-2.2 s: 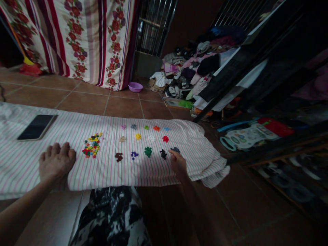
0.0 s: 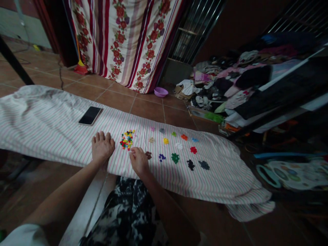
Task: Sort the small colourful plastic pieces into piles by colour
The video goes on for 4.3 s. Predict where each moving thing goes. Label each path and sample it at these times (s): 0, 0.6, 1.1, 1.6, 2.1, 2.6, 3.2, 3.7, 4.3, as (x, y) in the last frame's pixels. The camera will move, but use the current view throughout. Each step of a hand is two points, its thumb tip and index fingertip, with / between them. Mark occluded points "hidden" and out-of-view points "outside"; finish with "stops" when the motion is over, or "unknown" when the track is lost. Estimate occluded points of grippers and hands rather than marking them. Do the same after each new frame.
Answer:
small red plastic piece: hidden (130, 152) (169, 146) (199, 150) (197, 149) (197, 149) hidden hidden hidden
right hand: (132, 153)/(129, 151) (131, 153)/(131, 153) (169, 148)/(168, 147) (201, 150)/(199, 149) (200, 151)/(195, 149) (199, 149)/(196, 147) (164, 144)/(159, 143) (128, 145)/(123, 146) (125, 141)/(124, 142)

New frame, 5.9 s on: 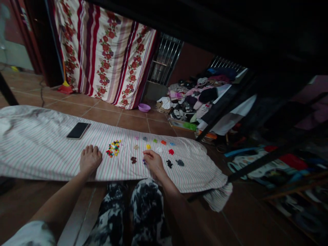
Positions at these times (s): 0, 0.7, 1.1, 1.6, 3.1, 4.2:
small red plastic piece: hidden (148, 154) (150, 153) (153, 156) hidden (174, 150)

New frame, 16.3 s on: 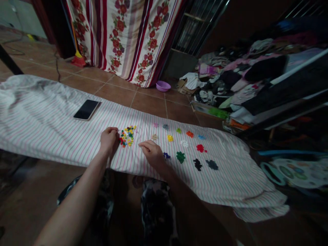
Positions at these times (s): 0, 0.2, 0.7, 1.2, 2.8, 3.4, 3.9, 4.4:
small yellow plastic piece: hidden hidden hidden (131, 143) hidden (172, 138) stops
right hand: (143, 147)/(138, 147) (134, 148)/(129, 147) (129, 145)/(132, 144) (131, 145)/(131, 145) unknown

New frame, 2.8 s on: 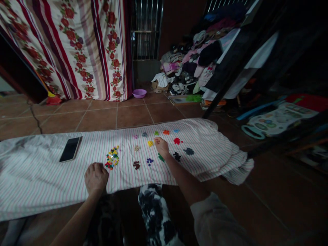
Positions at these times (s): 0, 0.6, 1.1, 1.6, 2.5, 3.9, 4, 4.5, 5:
small yellow plastic piece: hidden hidden hidden hidden (117, 147) (152, 138) (153, 137) (151, 139) (151, 140)

